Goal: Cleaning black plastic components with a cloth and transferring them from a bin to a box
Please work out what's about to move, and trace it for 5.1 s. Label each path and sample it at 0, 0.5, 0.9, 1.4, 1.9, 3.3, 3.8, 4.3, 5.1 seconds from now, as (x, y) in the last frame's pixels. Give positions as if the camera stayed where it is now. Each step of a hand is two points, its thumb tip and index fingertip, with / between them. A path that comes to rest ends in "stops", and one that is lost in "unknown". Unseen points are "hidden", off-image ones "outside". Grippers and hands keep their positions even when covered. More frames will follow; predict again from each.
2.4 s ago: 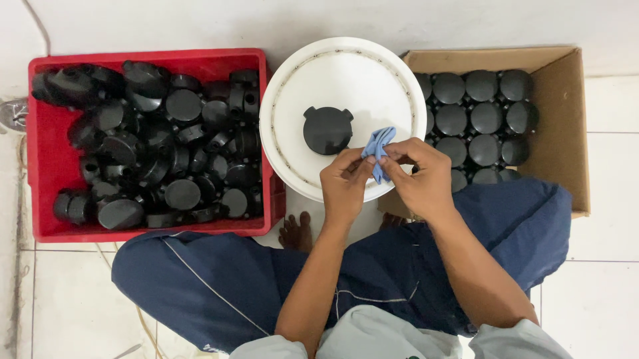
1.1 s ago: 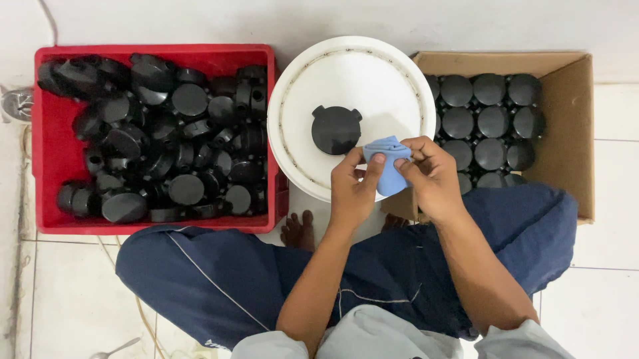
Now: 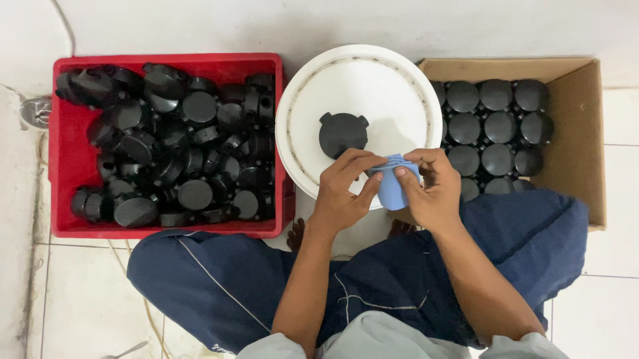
blue cloth: (393, 179) (392, 183) (393, 188) (392, 192) (392, 177) (369, 183) (373, 176) (379, 173) (386, 189)
left hand: (382, 172)/(387, 160) (376, 176)/(382, 177) (385, 188)/(368, 191) (390, 193)/(373, 172) (384, 177)/(373, 168) (364, 161)/(358, 163) (361, 157)/(354, 163) (362, 157)/(358, 162) (368, 170)/(349, 153)
right hand: (399, 168)/(406, 158) (397, 170)/(401, 164) (403, 165)/(412, 171) (412, 163)/(417, 171) (391, 174)/(391, 157) (380, 180)/(376, 178) (380, 169)/(376, 162) (387, 165)/(383, 161) (379, 183)/(379, 184)

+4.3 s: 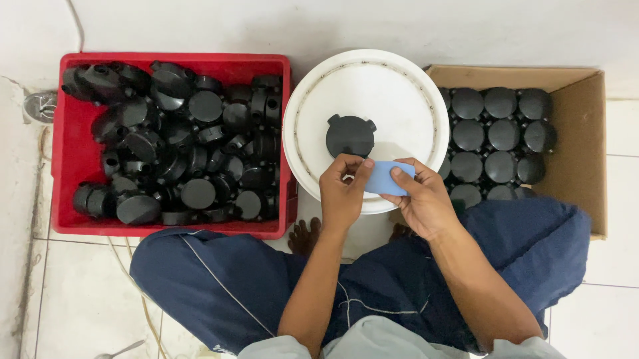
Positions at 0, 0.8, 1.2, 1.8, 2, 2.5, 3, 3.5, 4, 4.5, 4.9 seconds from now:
blue cloth: (387, 177) (394, 194) (409, 159) (383, 145) (371, 134) (375, 148) (391, 152) (391, 165) (392, 157) (396, 169) (393, 174)
round black plastic junction box: (349, 138) (349, 138) (365, 147) (368, 148) stops
left hand: (371, 161)/(367, 166) (378, 174)/(359, 157) (364, 174)/(334, 127) (375, 179)/(346, 116) (371, 178)/(344, 115) (377, 183)/(357, 123) (374, 163)/(372, 157) (382, 166)/(374, 140) (382, 164)/(378, 148) (376, 169)/(383, 159) (385, 180)/(372, 159)
right hand: (396, 170)/(391, 166) (387, 188)/(388, 188) (412, 155)/(412, 140) (395, 158)/(381, 145) (375, 149)/(363, 138) (380, 165)/(369, 151) (400, 161)/(407, 136) (403, 162)/(400, 150) (400, 163)/(402, 153) (407, 167)/(407, 158) (413, 184)/(404, 172)

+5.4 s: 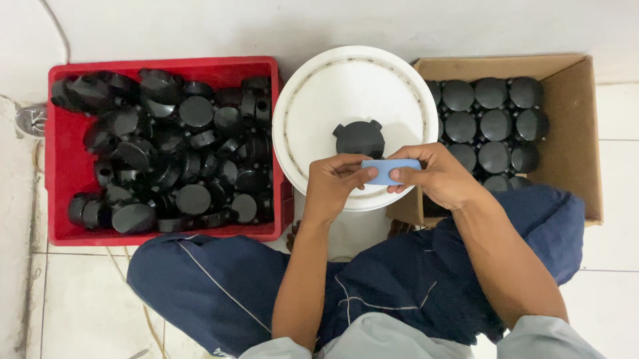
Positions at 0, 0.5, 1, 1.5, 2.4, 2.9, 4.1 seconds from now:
blue cloth: (389, 171) (381, 147) (400, 147) (378, 166) (386, 158) (381, 164) (372, 167)
left hand: (376, 173)/(368, 159) (367, 156)/(355, 148) (402, 173)/(382, 159) (367, 155)/(365, 156) (387, 170)/(385, 167) (366, 160)/(368, 153) (353, 164)/(352, 155)
right hand: (388, 176)/(382, 168) (387, 153)/(382, 132) (396, 138)/(392, 130) (378, 170)/(377, 162) (384, 153)/(381, 143) (376, 165)/(379, 151) (371, 175)/(363, 157)

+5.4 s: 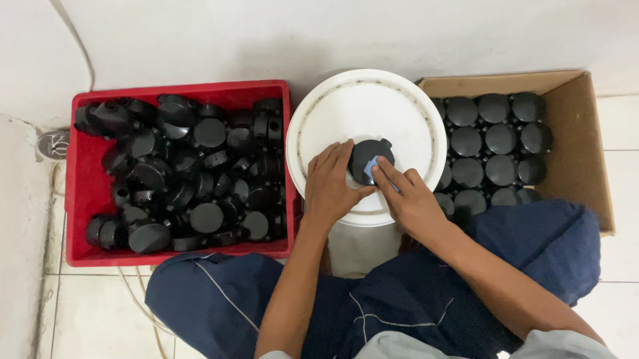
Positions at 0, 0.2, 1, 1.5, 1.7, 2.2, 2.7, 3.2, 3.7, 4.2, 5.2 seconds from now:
blue cloth: (372, 169) (377, 153) (357, 166) (357, 164) (374, 170) (359, 175) (368, 155) (384, 145) (375, 144) (357, 157) (384, 160)
left hand: (375, 189)/(351, 141) (371, 188)/(352, 142) (368, 194)/(346, 134) (367, 192)/(343, 131) (371, 193)/(342, 129) (366, 194)/(357, 143) (370, 192)/(358, 145) (372, 192)/(358, 143) (374, 192)/(346, 130) (365, 189)/(346, 127) (373, 192)/(350, 129)
right hand: (382, 186)/(371, 168) (385, 169)/(378, 153) (370, 180)/(357, 165) (365, 178)/(357, 166) (380, 179)/(374, 169) (368, 187)/(360, 176) (376, 171)/(369, 159) (390, 156)/(384, 146) (386, 161)/(376, 145) (367, 180)/(355, 164) (394, 173)/(383, 160)

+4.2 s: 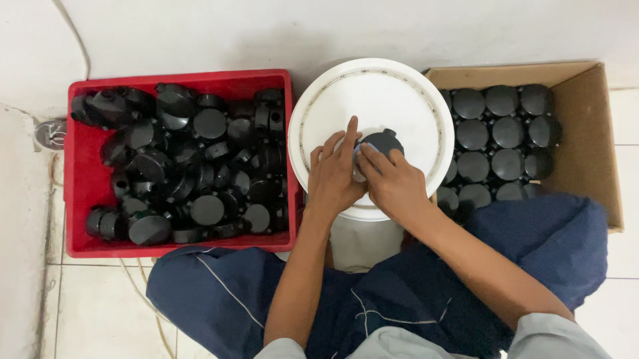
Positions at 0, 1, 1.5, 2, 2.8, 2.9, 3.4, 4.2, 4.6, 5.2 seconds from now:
blue cloth: (362, 151) (391, 154) (378, 169) (379, 142) (386, 150) (381, 138) (376, 154) (387, 135) (388, 148) (389, 168)
right hand: (373, 174)/(360, 158) (400, 167)/(390, 154) (386, 185)/(375, 172) (388, 156)/(381, 143) (395, 162)/(387, 148) (390, 152)/(382, 139) (385, 170)/(376, 154) (395, 146)/(388, 133) (370, 171)/(359, 155) (398, 184)/(392, 169)

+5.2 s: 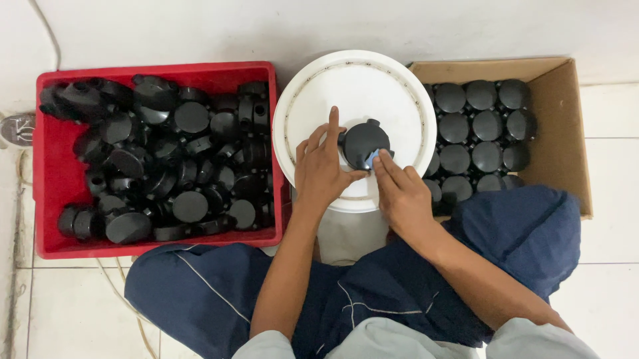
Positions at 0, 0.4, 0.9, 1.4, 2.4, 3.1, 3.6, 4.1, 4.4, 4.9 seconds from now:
blue cloth: (372, 159) (354, 134) (394, 144) (389, 163) (400, 155) (398, 157) (424, 151) (394, 132) (396, 150) (397, 155)
left hand: (366, 176)/(333, 110) (361, 178)/(337, 115) (379, 164)/(355, 132) (383, 165)/(379, 156) (386, 170)/(369, 141) (385, 170)/(368, 142) (369, 172)/(377, 147) (377, 172)/(381, 157) (375, 166)/(378, 154) (376, 165)/(379, 144)
right hand: (382, 174)/(375, 159) (362, 149)/(354, 137) (394, 150)/(395, 134) (383, 169)/(385, 152) (396, 145)/(402, 153) (395, 147)/(401, 156) (416, 145)/(420, 144) (391, 130)/(398, 131) (391, 145)/(398, 148) (392, 152)/(397, 152)

